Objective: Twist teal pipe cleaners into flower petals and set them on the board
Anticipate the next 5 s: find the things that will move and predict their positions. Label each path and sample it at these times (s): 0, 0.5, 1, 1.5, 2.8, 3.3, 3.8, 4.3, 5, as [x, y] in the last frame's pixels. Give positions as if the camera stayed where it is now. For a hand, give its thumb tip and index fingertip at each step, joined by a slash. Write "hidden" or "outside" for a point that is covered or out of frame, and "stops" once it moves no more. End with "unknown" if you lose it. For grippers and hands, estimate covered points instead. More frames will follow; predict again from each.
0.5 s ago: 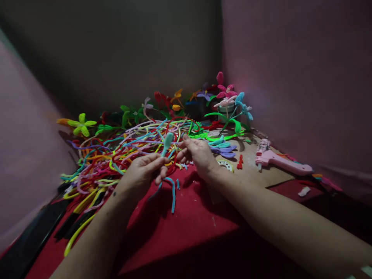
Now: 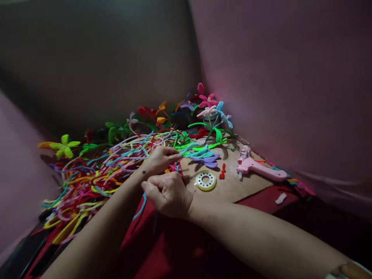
teal pipe cleaner petal: [185, 151] [202, 150] [205, 154] stops
teal pipe cleaner: hidden hidden hidden hidden [173, 160] [170, 160] [159, 172] [144, 181] [137, 179]
left hand: [185, 157]/[180, 162] [196, 152]/[193, 153] [194, 152]/[193, 151] [140, 164]/[142, 165] [164, 160]/[164, 165] [157, 166]/[158, 167] [133, 176]/[136, 175] [119, 168]/[120, 168] [116, 162]/[120, 161]
right hand: [144, 185]/[157, 199] [130, 204]/[143, 207] [133, 201]/[146, 205] [166, 158]/[165, 174] [178, 160]/[176, 162] [174, 154]/[176, 157] [164, 157]/[166, 159] [153, 171]/[151, 175] [148, 183]/[148, 181]

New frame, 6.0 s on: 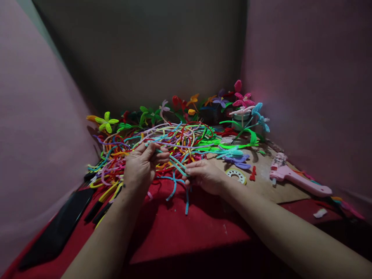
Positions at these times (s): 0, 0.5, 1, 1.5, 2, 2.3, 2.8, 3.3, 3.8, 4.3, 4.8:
teal pipe cleaner: [176, 164] [176, 164] [175, 153] [174, 151] [172, 151] [170, 149] [172, 152] [174, 152] [176, 154] [178, 154] [181, 157]
left hand: [156, 142]/[158, 147] [161, 144]/[164, 148] [173, 151]/[173, 151] [184, 159]/[183, 163] [183, 159]/[180, 167] [180, 158]/[175, 169] [181, 160]/[173, 172] [184, 160]/[175, 169] [184, 160]/[176, 168] [185, 162]/[180, 168] [185, 164]/[184, 165]
right hand: [185, 173]/[183, 175] [185, 171]/[181, 176] [186, 167]/[185, 172] [189, 162]/[183, 170] [185, 169]/[184, 172] [185, 168]/[184, 173] [182, 172]/[187, 178] [182, 172]/[183, 176] [183, 169]/[183, 174] [183, 169]/[183, 174] [188, 168]/[188, 171]

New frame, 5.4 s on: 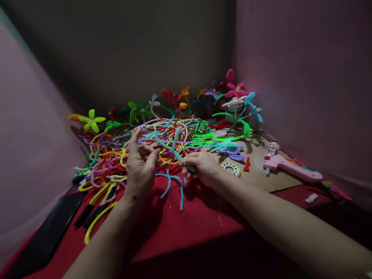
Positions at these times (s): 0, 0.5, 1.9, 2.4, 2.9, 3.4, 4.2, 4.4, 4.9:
teal pipe cleaner: [178, 156] [177, 157] [171, 166] [175, 159] [175, 160] [175, 160] [175, 170] [177, 171] [179, 170]
left hand: [160, 152]/[145, 132] [176, 162]/[177, 163] [171, 165]/[173, 162] [176, 163]/[173, 168] [172, 161]/[173, 161] [172, 164]/[175, 166] [173, 166]/[172, 172] [174, 164]/[173, 169] [173, 162]/[174, 165]
right hand: [182, 164]/[182, 167] [183, 164]/[182, 168] [178, 165]/[175, 170] [180, 169]/[180, 177] [178, 162]/[180, 168] [179, 163]/[179, 169] [174, 171]/[177, 176] [174, 169]/[176, 175] [175, 175]/[172, 175]

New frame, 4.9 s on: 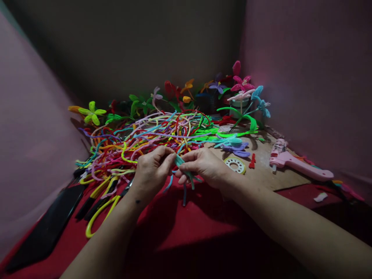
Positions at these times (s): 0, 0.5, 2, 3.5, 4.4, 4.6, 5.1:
teal pipe cleaner: [183, 164] [183, 164] [190, 151] [192, 153] [189, 158] stops
left hand: [176, 157]/[177, 159] [181, 156]/[181, 158] [192, 161]/[191, 171] [187, 163]/[192, 163] [184, 166]/[188, 166] [184, 167]/[187, 167] [187, 170]/[189, 170]
right hand: [178, 170]/[176, 170] [180, 169]/[170, 153] [188, 150]/[187, 148] [190, 155]/[191, 152] [185, 160]/[191, 162] [187, 162]/[191, 163] [186, 166]/[193, 166]

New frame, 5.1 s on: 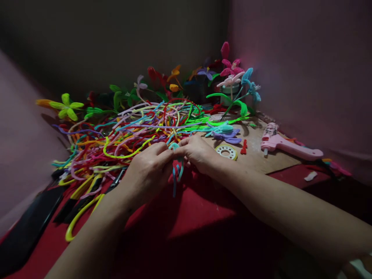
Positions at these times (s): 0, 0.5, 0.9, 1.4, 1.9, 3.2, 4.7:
left hand: [174, 160]/[177, 160] [176, 162]/[187, 156] [170, 151]/[168, 146] [176, 151]/[172, 149] [175, 153]/[172, 136] [182, 167]/[183, 159] [180, 157]/[178, 158]
right hand: [173, 156]/[181, 155] [175, 155]/[182, 155] [170, 142]/[172, 144] [169, 147]/[175, 148] [172, 143]/[173, 143] [171, 147]/[173, 147] [176, 146]/[178, 144]

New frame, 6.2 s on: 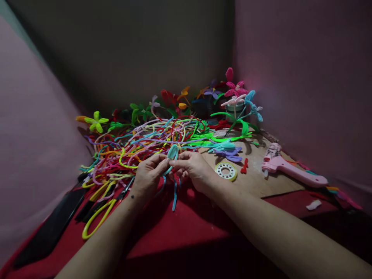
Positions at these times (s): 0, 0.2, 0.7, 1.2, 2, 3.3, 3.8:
teal pipe cleaner: [173, 153] [176, 155] [170, 153] [164, 153] [165, 155] [174, 162] [179, 161]
left hand: [171, 160]/[172, 163] [171, 161]/[171, 161] [168, 160]/[166, 162] [166, 162]/[164, 163] [168, 165]/[164, 165] [173, 165]/[173, 164] [172, 169]/[169, 174]
right hand: [170, 161]/[177, 163] [169, 169]/[172, 172] [163, 169]/[169, 163] [170, 153]/[176, 156] [168, 157]/[175, 161] [172, 154]/[176, 160] [177, 151]/[180, 155]

